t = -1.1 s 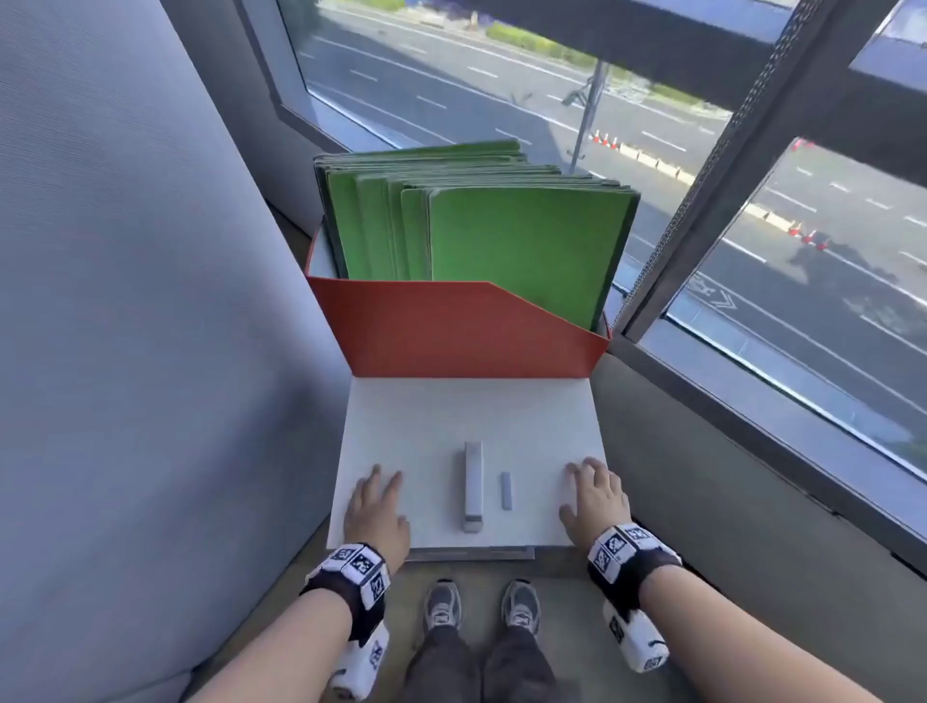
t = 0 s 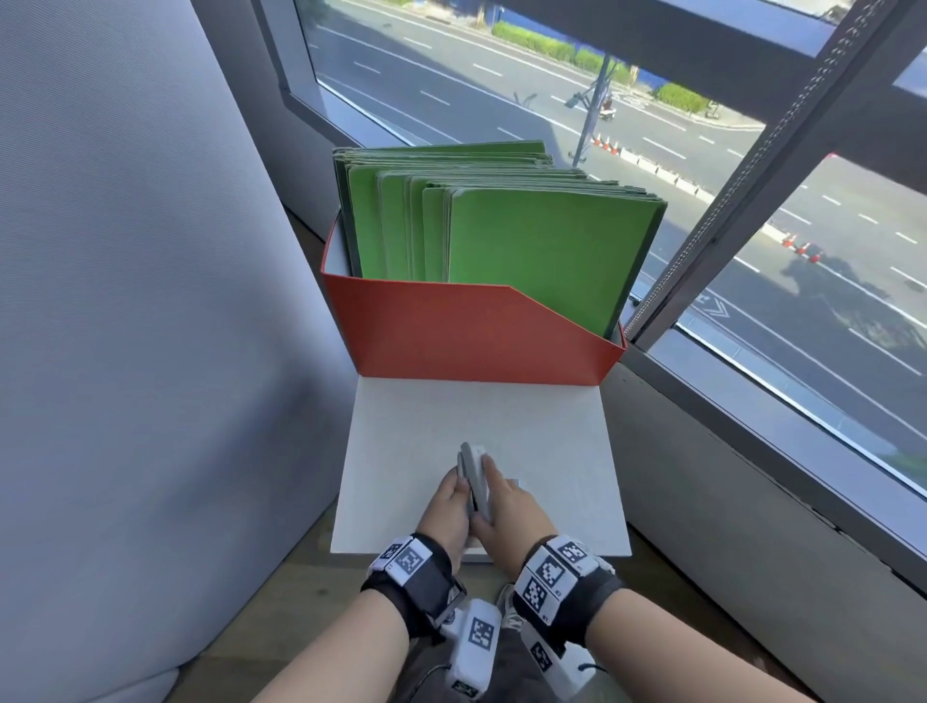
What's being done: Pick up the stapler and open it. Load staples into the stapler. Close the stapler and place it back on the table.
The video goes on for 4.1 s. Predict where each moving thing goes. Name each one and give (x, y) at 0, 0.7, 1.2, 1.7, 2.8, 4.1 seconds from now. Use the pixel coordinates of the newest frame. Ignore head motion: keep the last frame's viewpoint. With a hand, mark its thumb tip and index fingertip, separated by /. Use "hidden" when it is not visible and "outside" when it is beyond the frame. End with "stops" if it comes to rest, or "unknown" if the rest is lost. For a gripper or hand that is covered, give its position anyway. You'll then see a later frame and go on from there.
light gray stapler: (474, 481) (487, 493) (464, 483) (468, 474) (478, 463) (469, 484)
silver strip of staples: (516, 498) (516, 498) (516, 498) (515, 474) hidden hidden
left hand: (466, 479)/(485, 459) (468, 509)/(491, 504) (452, 495)/(476, 489) (458, 484)/(474, 465) (472, 472)/(486, 453) (463, 465)/(481, 457)
right hand: (477, 508)/(482, 451) (500, 402)/(521, 417) (513, 476)/(514, 454) (521, 474)/(520, 461) (483, 495)/(483, 483) (481, 453)/(477, 438)

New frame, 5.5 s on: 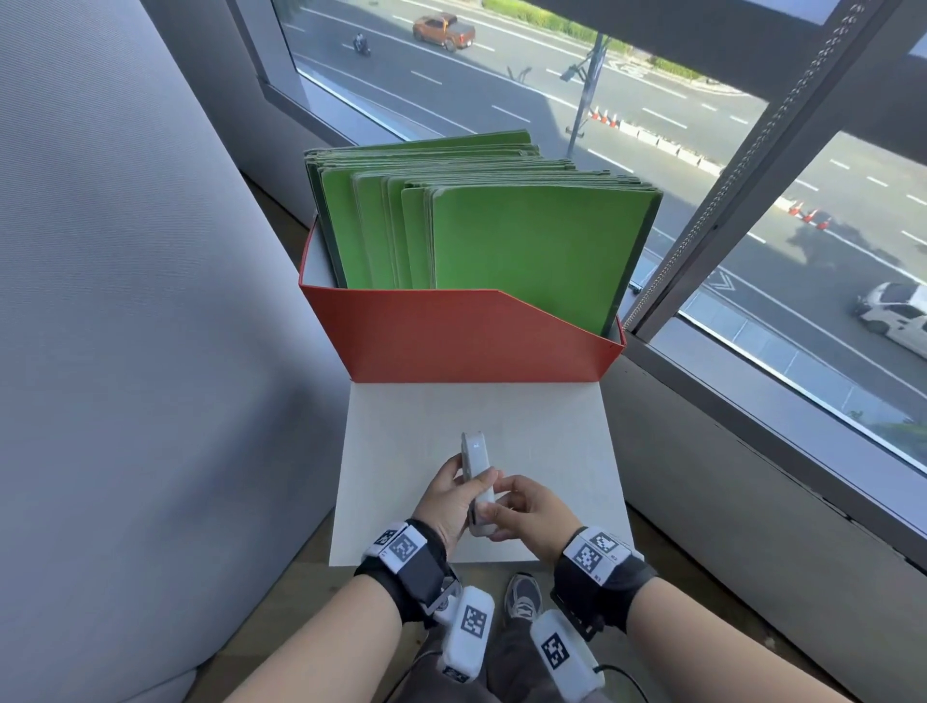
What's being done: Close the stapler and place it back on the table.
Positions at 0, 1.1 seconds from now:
light gray stapler: (478, 481) (392, 421)
left hand: (494, 471)/(491, 459) (395, 427)/(398, 431)
right hand: (479, 507)/(485, 493) (399, 439)/(399, 447)

